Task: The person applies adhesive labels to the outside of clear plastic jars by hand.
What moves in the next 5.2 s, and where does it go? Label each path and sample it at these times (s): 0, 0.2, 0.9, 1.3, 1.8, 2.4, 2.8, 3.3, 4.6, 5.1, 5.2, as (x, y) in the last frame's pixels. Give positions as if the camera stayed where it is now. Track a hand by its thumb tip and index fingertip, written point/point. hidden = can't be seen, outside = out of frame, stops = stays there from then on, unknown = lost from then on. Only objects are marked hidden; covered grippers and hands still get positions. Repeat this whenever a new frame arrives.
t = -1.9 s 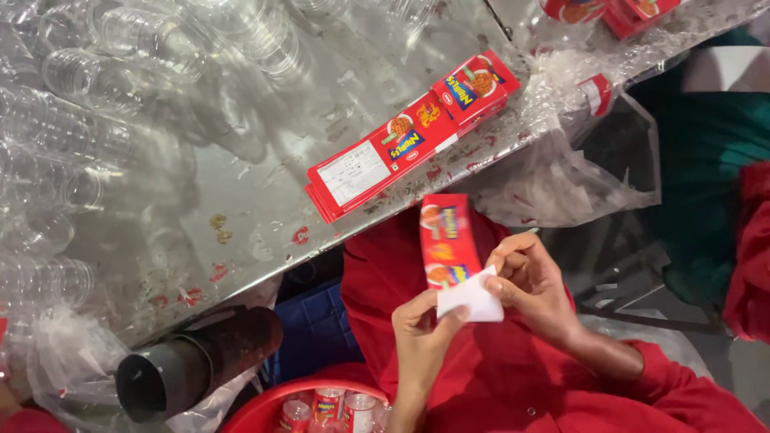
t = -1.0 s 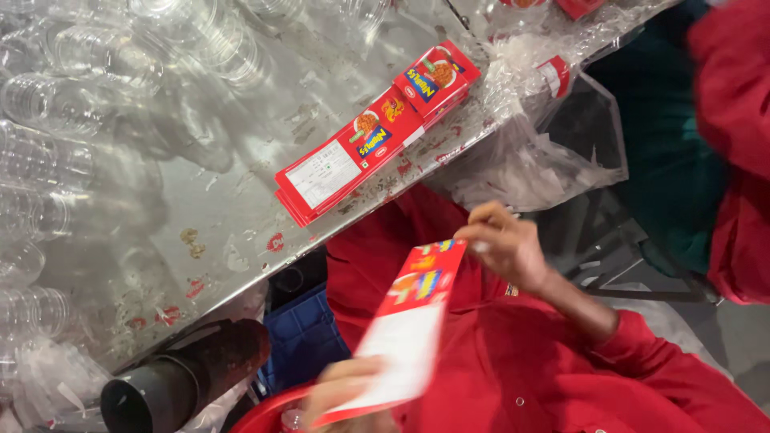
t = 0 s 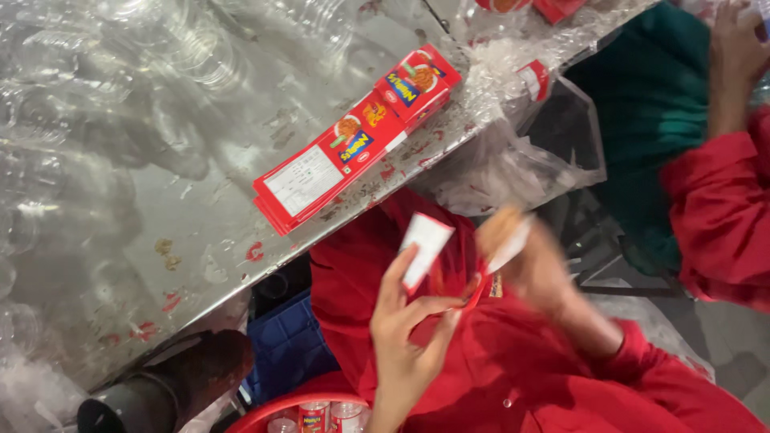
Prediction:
red Nibbles label: (443, 267) (406, 276) (522, 180) (668, 229) (504, 373) (501, 352) (409, 262) (426, 274) (512, 4) hidden hidden
clear plastic jar: hidden (279, 37) (279, 37) (310, 96) (482, 332) (532, 363) (413, 259) (422, 276) (507, 12) hidden hidden
red Nibbles label: hidden hidden hidden hidden hidden hidden hidden hidden (438, 312) (417, 275) (432, 272)
left hand: (452, 313)/(455, 302) (421, 332)/(432, 315) (371, 186)/(378, 148) (330, 177)/(322, 178) (472, 382)/(455, 334) (467, 398)/(470, 334) (419, 314)/(371, 280) (438, 315)/(400, 288) (424, 347)/(414, 319) (464, 344)/(463, 341) (469, 349)/(467, 345)
right hand: (503, 237)/(491, 251) (599, 85)/(569, 108) (557, 195)/(555, 188) (703, 239)/(701, 226) (515, 364)/(499, 309) (476, 362)/(450, 306) (459, 288)/(475, 280) (468, 308)/(503, 214) (477, 278)/(470, 242) (461, 356)/(462, 327) (471, 329)/(466, 331)

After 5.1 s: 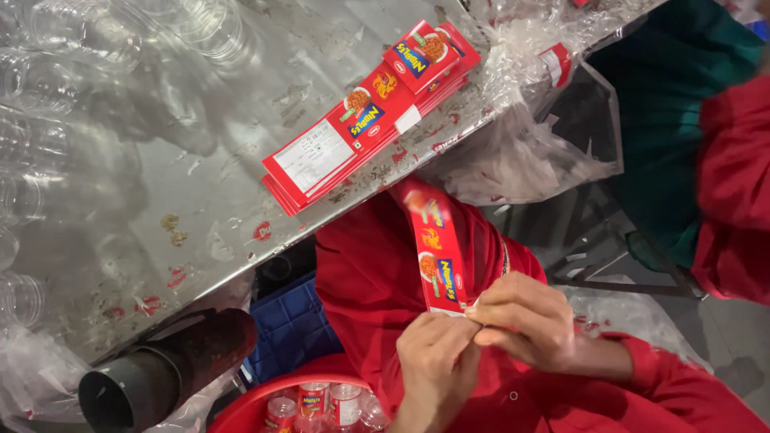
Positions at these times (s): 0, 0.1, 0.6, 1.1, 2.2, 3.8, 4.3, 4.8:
red Nibbles label: (436, 255) (451, 253) (453, 253) (365, 301) (442, 258) hidden (693, 297) (550, 373)
clear plastic jar: hidden hidden hidden hidden hidden hidden (523, 326) (523, 374)
left hand: (478, 328)/(478, 325) (483, 333)/(483, 329) (483, 326)/(489, 316) (416, 374)/(390, 344) (451, 296)/(446, 292) outside (479, 307)/(471, 296) (499, 400)/(492, 373)
right hand: (475, 339)/(478, 311) (486, 314)/(481, 316) (494, 284)/(496, 295) (471, 251)/(467, 239) (637, 144)/(599, 166) unknown

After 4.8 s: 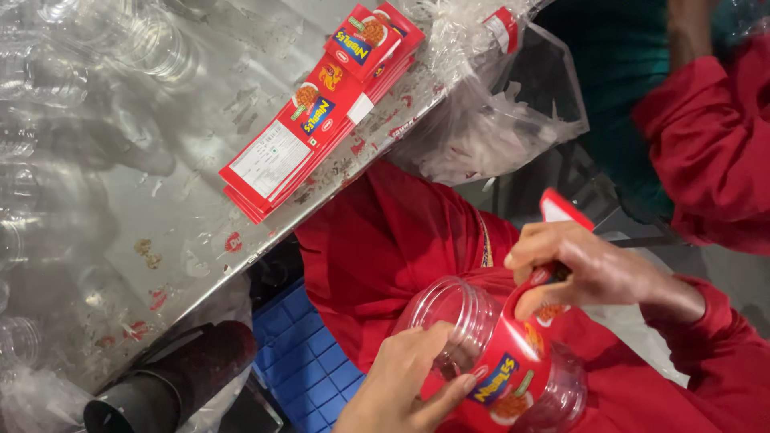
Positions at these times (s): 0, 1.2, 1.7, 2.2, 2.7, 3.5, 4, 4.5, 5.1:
red Nibbles label: (517, 351) (421, 241) (422, 236) (420, 241) outside outside stops
clear plastic jar: (493, 355) (425, 237) (428, 234) (419, 241) outside outside stops
red Nibbles label: hidden hidden (390, 149) (432, 164) (470, 178) (450, 290) (450, 288) (464, 338) (461, 301)
left hand: (475, 383)/(467, 356) (417, 283)/(402, 244) (408, 258)/(397, 240) (444, 290)/(406, 272) outside (462, 281)/(457, 267) (446, 288)/(443, 275) (448, 298)/(444, 285) (453, 296)/(453, 294)
right hand: (523, 323)/(511, 264) (460, 259)/(466, 251) (457, 291)/(462, 285) (454, 258)/(460, 211) (490, 196)/(481, 186) (466, 270)/(462, 250) (506, 235)/(497, 252) (486, 261)/(488, 220) (481, 267)/(478, 264)

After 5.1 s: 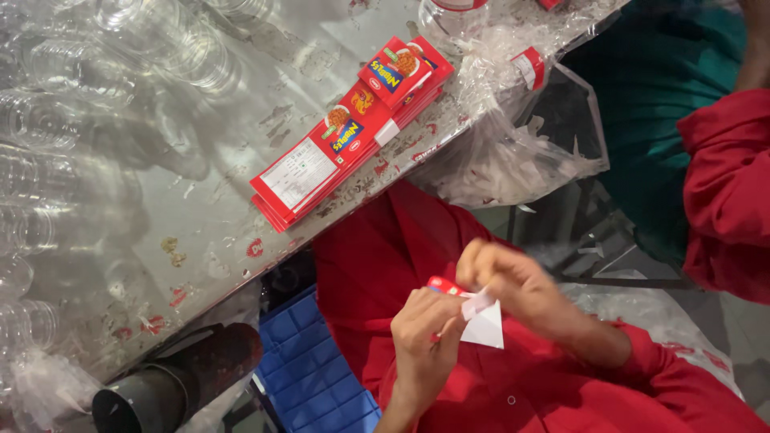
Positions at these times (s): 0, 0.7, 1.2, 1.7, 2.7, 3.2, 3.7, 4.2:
red Nibbles label: (472, 313) (459, 282) (458, 277) (353, 265) (398, 247) (405, 255) (469, 290) (588, 187)
left hand: (462, 310)/(462, 308) (443, 302)/(442, 295) (427, 294)/(427, 283) (394, 297)/(312, 268) (453, 298)/(451, 289) (427, 295)/(421, 285) (452, 309)/(455, 297) (187, 76)/(169, 65)
right hand: (491, 283)/(488, 280) (573, 192)/(587, 193) (562, 114)/(554, 102) (455, 256)/(448, 214) (456, 305)/(456, 285) (583, 131)/(576, 139) (501, 290)/(481, 250) (625, 174)/(625, 170)

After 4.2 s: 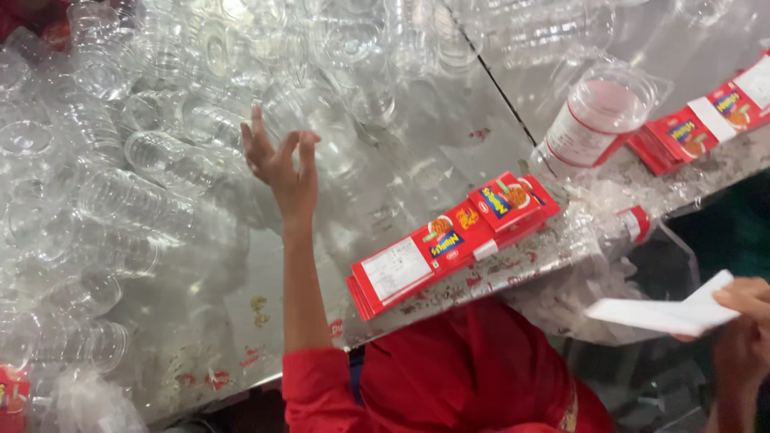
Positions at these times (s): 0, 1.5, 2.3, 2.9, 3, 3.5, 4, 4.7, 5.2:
red Nibbles label: (668, 313) outside (493, 344) (579, 179) (603, 133) (598, 123) stops
clear plastic jar: (307, 126) outside (502, 339) (580, 172) (607, 124) (595, 127) stops
red Nibbles label: hidden hidden hidden hidden (434, 232) (436, 228) (455, 307) (544, 357) (536, 342)
left hand: (311, 139)/(299, 128) outside (474, 391)/(451, 339) (456, 314)/(430, 271) (421, 277)/(396, 245) (401, 269)/(399, 269) (424, 361)/(420, 348) (507, 415)/(508, 414) (518, 418)/(517, 411)
right hand: (710, 308)/(709, 303) outside/(533, 368) (530, 380)/(542, 378) (564, 235)/(628, 163) (569, 173)/(653, 112) (559, 176)/(630, 144) (465, 360)/(467, 357) (515, 397)/(517, 391) (527, 385)/(523, 387)

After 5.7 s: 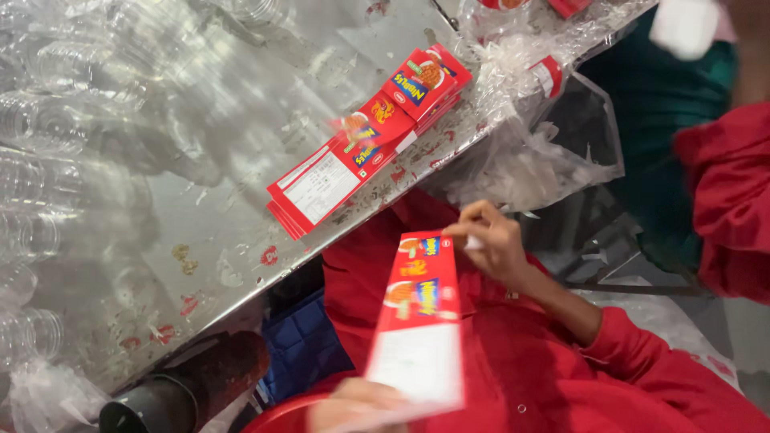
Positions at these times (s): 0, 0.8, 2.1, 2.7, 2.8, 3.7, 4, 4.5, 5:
red Nibbles label: (419, 319) (424, 258) (555, 183) (675, 227) (687, 301) (532, 352) (452, 252) (441, 258) (577, 42)
clear plastic jar: hidden hidden (221, 150) (483, 274) (505, 320) (561, 358) (462, 243) (441, 262) (594, 12)
left hand: (397, 393)/(386, 385) (458, 305)/(456, 301) (250, 170)/(246, 158) (432, 282)/(423, 280) (478, 322)/(467, 313) (481, 386)/(489, 339) (451, 314)/(409, 274) (461, 320)/(426, 285) (430, 111)/(373, 75)
right hand: (451, 250)/(451, 234) (472, 294)/(465, 296) (603, 192)/(598, 190) (636, 251)/(621, 235) (612, 304)/(582, 286) (504, 317)/(467, 267) (499, 267)/(570, 226) (477, 304)/(500, 225) (538, 76)/(600, 7)

